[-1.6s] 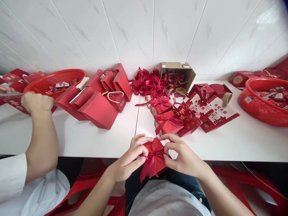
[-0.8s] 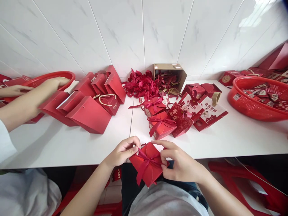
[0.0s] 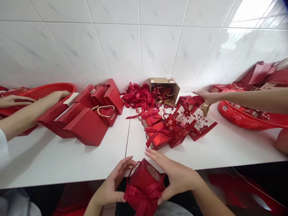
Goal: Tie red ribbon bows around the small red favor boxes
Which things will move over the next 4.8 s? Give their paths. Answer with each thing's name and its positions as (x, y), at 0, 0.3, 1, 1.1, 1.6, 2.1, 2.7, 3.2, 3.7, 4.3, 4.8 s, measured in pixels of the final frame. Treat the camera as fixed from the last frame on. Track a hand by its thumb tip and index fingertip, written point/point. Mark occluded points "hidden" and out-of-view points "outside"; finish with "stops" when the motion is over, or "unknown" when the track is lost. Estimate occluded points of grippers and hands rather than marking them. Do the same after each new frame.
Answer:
red hexagonal favor box with bow: (144, 186) (147, 184) (148, 111) (148, 111) (153, 112) stops
small red favor box with bow: (158, 136) (158, 136) (158, 136) (158, 136) (158, 136) (158, 136) (158, 136) (158, 136) (159, 133) (164, 132) (185, 134)
red favor box with rope handles: (107, 116) (107, 116) (107, 116) (107, 116) (107, 113) (118, 123) (128, 137) (132, 144) (129, 141) stops
dark red gold-lettered favor pouch: (176, 131) (176, 131) (176, 131) (176, 131) (176, 131) (176, 131) (176, 131) (176, 131) (176, 131) (179, 131) (201, 133)
red and white pouch with red loop: (184, 118) (184, 118) (184, 118) (184, 118) (184, 118) (184, 118) (184, 118) (184, 118) (184, 118) (189, 116) (212, 119)
red and white pouch with gold loop: (202, 124) (202, 124) (202, 124) (202, 124) (202, 124) (202, 124) (202, 124) (202, 124) (201, 121) (200, 118) (227, 123)
left hand: (128, 193)/(133, 160) (131, 174)/(135, 166) (115, 163)/(115, 161) (116, 159)/(116, 157) (114, 115)/(100, 107) (117, 128)/(114, 119) (116, 164)/(122, 166) (129, 147)/(128, 134) (162, 145)/(145, 129) (165, 139)/(150, 126) (185, 141)/(170, 127)
right hand: (160, 205)/(144, 156) (154, 201)/(140, 164) (146, 114)/(153, 100) (145, 115)/(153, 100) (152, 117)/(161, 97) (168, 161)/(164, 158) (190, 157)/(190, 155) (159, 164)/(155, 158) (195, 132)/(207, 126) (197, 128)/(204, 122) (218, 134)/(228, 129)

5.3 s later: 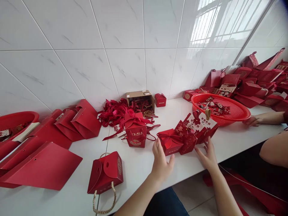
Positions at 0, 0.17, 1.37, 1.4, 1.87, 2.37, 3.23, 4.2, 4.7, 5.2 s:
red hexagonal favor box with bow: (136, 131) (136, 131) (134, 129) (134, 129) (135, 129) (152, 114) (146, 121) (153, 127) (154, 127) (156, 126)
small red favor box with bow: (170, 142) (170, 142) (153, 117) (154, 116) (163, 110) (165, 105) stops
small red favor box with bow: hidden hidden hidden hidden hidden (164, 125) (165, 117) stops
dark red gold-lettered favor pouch: (186, 137) (183, 137) (183, 137) (183, 137) (183, 137) (183, 137) (183, 137) (183, 137) (184, 123) (182, 119)
red and white pouch with red loop: (194, 124) (193, 123) (193, 123) (193, 123) (193, 123) (193, 123) (195, 118) (175, 99) stops
red and white pouch with gold loop: (207, 127) (207, 127) (207, 127) (207, 127) (207, 127) (207, 127) (205, 119) (183, 102) stops
left hand: (170, 153)/(160, 138) (152, 144)/(137, 136) (144, 137)/(121, 131) (144, 137)/(121, 131) (143, 136)/(121, 130) (162, 123)/(143, 116) (156, 127)/(139, 124) (159, 136)/(146, 126) (157, 135)/(146, 126) (155, 133)/(150, 129)
right hand: (195, 146)/(209, 135) (194, 149)/(212, 138) (152, 123)/(157, 117) (152, 122)/(158, 116) (159, 114)/(164, 110) (193, 136)/(202, 133) (195, 124)/(214, 120) (188, 147)/(190, 130) (187, 132)/(186, 129) (180, 135)/(180, 133)

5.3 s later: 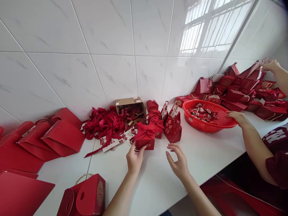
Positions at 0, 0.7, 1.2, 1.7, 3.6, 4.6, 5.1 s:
red hexagonal favor box with bow: (145, 137) (157, 121) (163, 125) stops
red favor box with rope handles: (83, 197) (83, 197) (83, 197) (83, 197) (116, 193) (120, 191) (120, 191)
red satin ribbon: (99, 149) (99, 149) (99, 149) (99, 149) (157, 180) (133, 172) (139, 187)
left hand: (144, 146)/(139, 141) (157, 130)/(147, 120) (152, 140)/(149, 130) (145, 146)/(144, 143) (107, 202)/(116, 182) (115, 185)/(120, 185) (112, 188)/(112, 176)
right hand: (169, 153)/(168, 150) (183, 143)/(190, 135) (175, 141)/(187, 133) (168, 169)/(167, 161) (167, 156)/(166, 156) (125, 178)/(132, 185) (121, 176)/(121, 182)

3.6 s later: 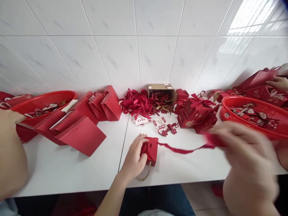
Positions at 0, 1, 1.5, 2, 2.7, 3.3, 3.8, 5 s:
red favor box with rope handles: (149, 151) (153, 150) (153, 149) (152, 149) (154, 157) (156, 155) (157, 148) (157, 148)
red satin ribbon: (187, 151) (161, 141) (171, 150) (177, 170) (156, 165) (160, 163) (156, 150) (159, 147)
left hand: (144, 153)/(151, 143) (150, 144)/(153, 145) (149, 144)/(149, 137) (144, 148)/(144, 145) (139, 149)/(138, 146) (143, 142)/(143, 149) (134, 140)/(132, 140) (140, 149)/(131, 160)
right hand: (210, 130)/(206, 131) (158, 141)/(163, 148) (164, 135)/(163, 139) (183, 157)/(187, 164) (140, 144)/(152, 146) (141, 146)/(148, 150) (170, 156)/(169, 146) (184, 145)/(185, 149)

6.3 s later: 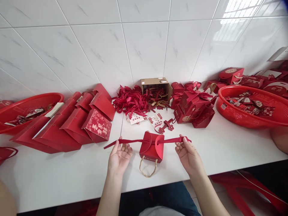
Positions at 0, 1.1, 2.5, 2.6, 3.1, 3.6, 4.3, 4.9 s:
red favor box with rope handles: (152, 147) (152, 147) (148, 158) (148, 156) (150, 155) (151, 158) (154, 173) (148, 167)
red satin ribbon: (152, 141) (151, 146) (148, 145) (148, 151) (150, 151) (151, 154) (154, 161) (148, 164)
left hand: (120, 142)/(122, 138) (131, 123)/(136, 131) (114, 161)/(113, 152) (107, 170)/(108, 167) (139, 152)/(137, 150) (134, 163)/(130, 168) (146, 162)/(160, 160) (124, 163)/(133, 163)
right hand: (184, 138)/(181, 136) (174, 118)/(169, 117) (187, 136)/(182, 133) (191, 143)/(187, 143) (160, 147)/(157, 141) (170, 151)/(176, 158) (157, 167)/(159, 167) (169, 166)/(169, 168)

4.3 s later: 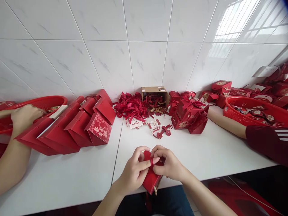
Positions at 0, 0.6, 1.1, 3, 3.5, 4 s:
red favor box with rope handles: (152, 172) (146, 168) (147, 160) (183, 90) (189, 79) (189, 79)
red satin ribbon: (152, 162) (146, 165) (147, 154) (183, 86) (189, 76) (189, 76)
left hand: (145, 162)/(158, 161) (124, 164)/(133, 164) (129, 152)/(138, 148) (170, 110)/(169, 109) unknown
right hand: (155, 168)/(157, 168) (166, 168)/(166, 170) (157, 176)/(150, 147) (185, 89)/(185, 82) (225, 92)/(224, 91) (224, 95)/(224, 94)

